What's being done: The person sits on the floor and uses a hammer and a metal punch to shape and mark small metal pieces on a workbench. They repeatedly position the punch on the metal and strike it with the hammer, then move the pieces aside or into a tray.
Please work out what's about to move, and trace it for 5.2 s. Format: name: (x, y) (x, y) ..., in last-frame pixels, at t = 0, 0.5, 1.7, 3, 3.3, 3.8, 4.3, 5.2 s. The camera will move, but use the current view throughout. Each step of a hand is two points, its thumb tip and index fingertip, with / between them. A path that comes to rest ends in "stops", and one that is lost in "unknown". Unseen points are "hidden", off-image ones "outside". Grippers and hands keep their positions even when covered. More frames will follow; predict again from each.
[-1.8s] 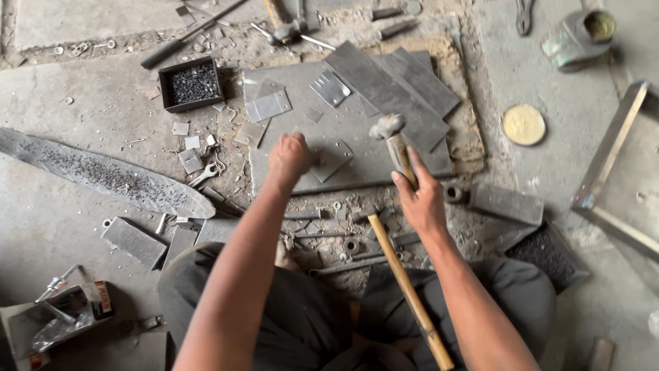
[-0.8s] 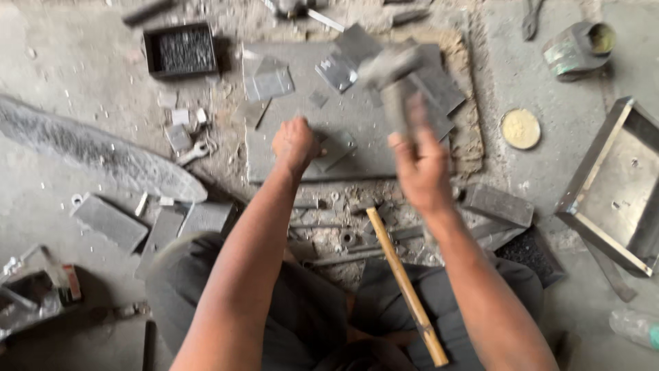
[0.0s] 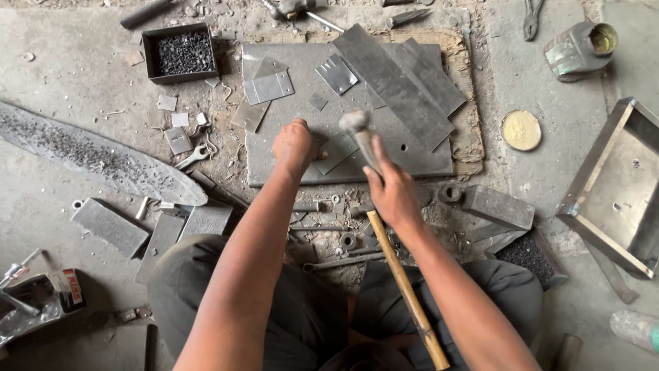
ball-peen hammer with thick wooden handle: (374, 162) (405, 185) (377, 155) (430, 175) (426, 173) (427, 178) (427, 175) (436, 164)
small rectangular metal plate: (336, 153) (334, 156) (337, 146) (278, 105) stops
small rectangular metal plate: (337, 74) (337, 74) (337, 74) (337, 74) (340, 83) (353, 89) (342, 136) (343, 150)
left hand: (323, 154)/(304, 136) (326, 155)/(313, 141) (330, 146)/(310, 127) (324, 94)/(304, 71) (344, 98)/(333, 56) (354, 82)/(353, 92) (348, 136)/(350, 131) (332, 154)/(312, 140)
right hand: (368, 170)/(381, 137) (399, 193)/(409, 160) (374, 166)/(383, 140) (420, 181)/(433, 150) (417, 184)/(431, 153) (418, 183)/(431, 153) (421, 187)/(432, 159) (428, 170)/(446, 138)

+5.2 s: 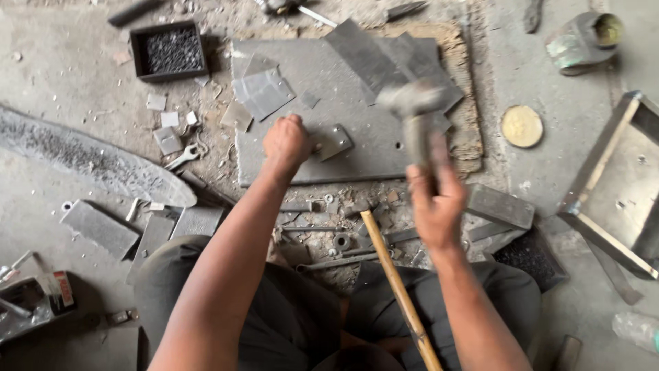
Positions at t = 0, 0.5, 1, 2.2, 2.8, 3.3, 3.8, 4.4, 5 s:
ball-peen hammer with thick wooden handle: (421, 160) (380, 152) (363, 156) (383, 179) (392, 173) (377, 162) (391, 172) (399, 173) (397, 176)
left hand: (319, 147)/(298, 131) (322, 150)/(299, 130) (326, 151)/(303, 132) (323, 150)/(301, 130) (336, 163)/(322, 139) (328, 152)/(312, 130) (327, 150)/(311, 130) (337, 158)/(320, 124) (320, 135)/(295, 132)
right hand: (413, 165)/(432, 132) (371, 157)/(384, 126) (361, 164)/(370, 132) (376, 186)/(390, 157) (385, 182)/(400, 154) (373, 174)/(386, 143) (388, 181)/(394, 150) (392, 180)/(402, 148) (391, 183)/(402, 154)

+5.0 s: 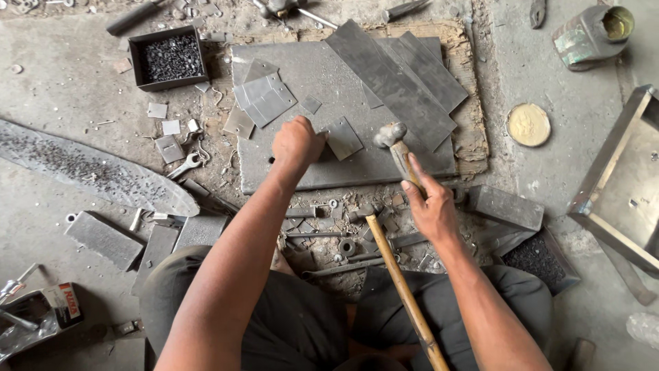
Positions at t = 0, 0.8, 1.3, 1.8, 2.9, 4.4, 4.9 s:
ball-peen hammer with thick wooden handle: (410, 175) (384, 179) (429, 191) (434, 211) stops
small rectangular metal plate: (341, 139) (341, 136) (356, 139) (429, 169) (577, 175) (552, 152) (552, 152)
left hand: (329, 135)/(304, 132) (333, 138)/(309, 132) (349, 145)/(333, 121) (388, 151)/(381, 138) (348, 180)/(341, 118) (352, 183)/(347, 120) (353, 182)/(348, 123)
right hand: (404, 183)/(414, 153) (379, 187)/(385, 158) (422, 184)/(441, 160) (426, 185)/(424, 178) (557, 186)/(563, 186) (488, 77)/(525, 66) (455, 95)/(482, 75)

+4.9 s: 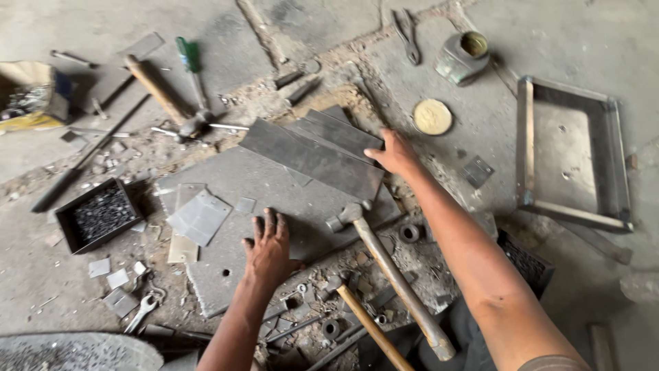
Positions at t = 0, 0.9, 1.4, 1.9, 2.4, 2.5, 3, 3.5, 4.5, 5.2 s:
ball-peen hammer with thick wooden handle: (385, 266) (389, 249) (329, 205) (342, 222) (371, 223) (372, 223) (369, 222) (353, 219) (394, 261) (403, 264)
medium-length sheet metal strip: (344, 134) (277, 217) (275, 228) (270, 225) (273, 229) (277, 223) (264, 199) (273, 213) (304, 186) (478, 159)
left hand: (303, 267)/(278, 214) (286, 219)/(273, 195) (306, 248)/(281, 205) (306, 244)/(277, 204) (267, 228)/(272, 196) (279, 233)/(266, 197) (246, 203)/(224, 194) (248, 218)/(221, 224) (254, 176)/(259, 187) (289, 195)/(279, 184)
right hand: (368, 151)/(384, 128) (368, 225)/(380, 206) (324, 208)/(321, 178) (341, 229)/(335, 200) (368, 232)/(360, 204) (368, 232)/(360, 204) (362, 231)/(358, 201) (345, 227)/(344, 202) (365, 222)/(375, 204) (525, 177)/(533, 176)

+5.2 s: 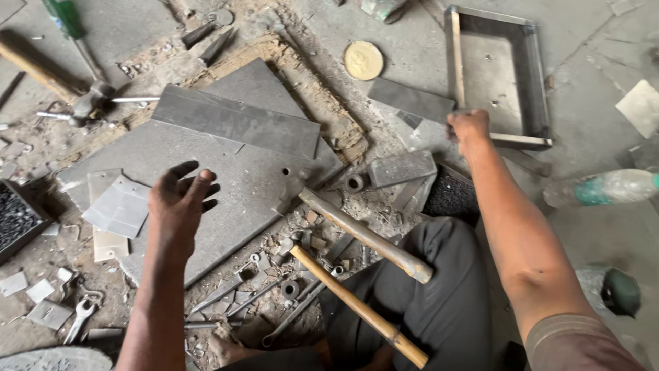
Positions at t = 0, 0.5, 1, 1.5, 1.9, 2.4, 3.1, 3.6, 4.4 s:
ball-peen hammer with thick wooden handle: (348, 226) (348, 226) (348, 226) (348, 226) (305, 198) (255, 194) (327, 234) (327, 244) (329, 347)
long sheet metal strip: (237, 122) (239, 123) (214, 135) (160, 243) (174, 246) (179, 247) (170, 254) (122, 151) (279, 163)
left hand: (207, 175)/(195, 165) (202, 176)/(191, 166) (242, 189)/(194, 138) (240, 226)/(198, 169) (246, 233)/(204, 175) (246, 223)/(209, 176) (232, 210)/(195, 184) outside (91, 317)/(88, 318)
right hand: (455, 113)/(461, 110) (312, 130)/(327, 118) (301, 124)/(302, 118) (303, 170)/(320, 150) (290, 201)/(289, 172) (264, 194)/(250, 165) (317, 215)/(314, 188) (314, 212)/(313, 190) (286, 162)/(284, 160)

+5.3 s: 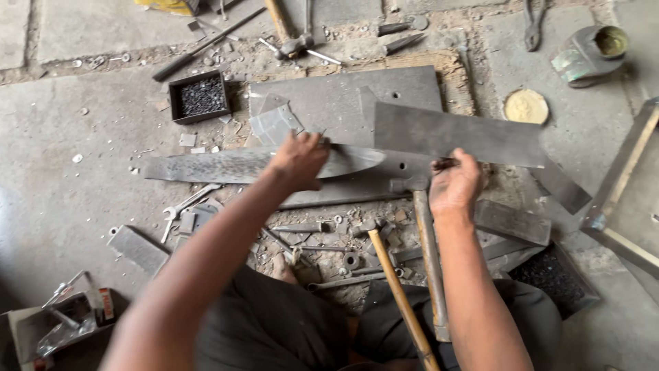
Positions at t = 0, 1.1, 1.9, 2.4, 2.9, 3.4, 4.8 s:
ball-peen hammer with thick wooden handle: (427, 245) (427, 245) (381, 216) (363, 196) (332, 154) (316, 131) (356, 196)
long sheet metal strip: (459, 135) (383, 124) (367, 117) stops
long tapered pitted steel bar: (264, 165) (269, 150) stops
thin metal punch: (324, 248) hidden (297, 111) (307, 116) (319, 112) (333, 123) (318, 120)
left hand: (322, 191)/(321, 147) (327, 214)/(324, 212) (293, 92)/(291, 90) (310, 106)/(304, 99) (325, 115)/(322, 109) (329, 128)/(333, 123) (324, 115)/(321, 112)
right hand: (459, 150)/(461, 151) (387, 137)/(406, 135) (408, 256)/(415, 227) (417, 246)/(413, 232) (414, 238)/(432, 180) (403, 208)/(417, 157) (414, 247)/(430, 217)

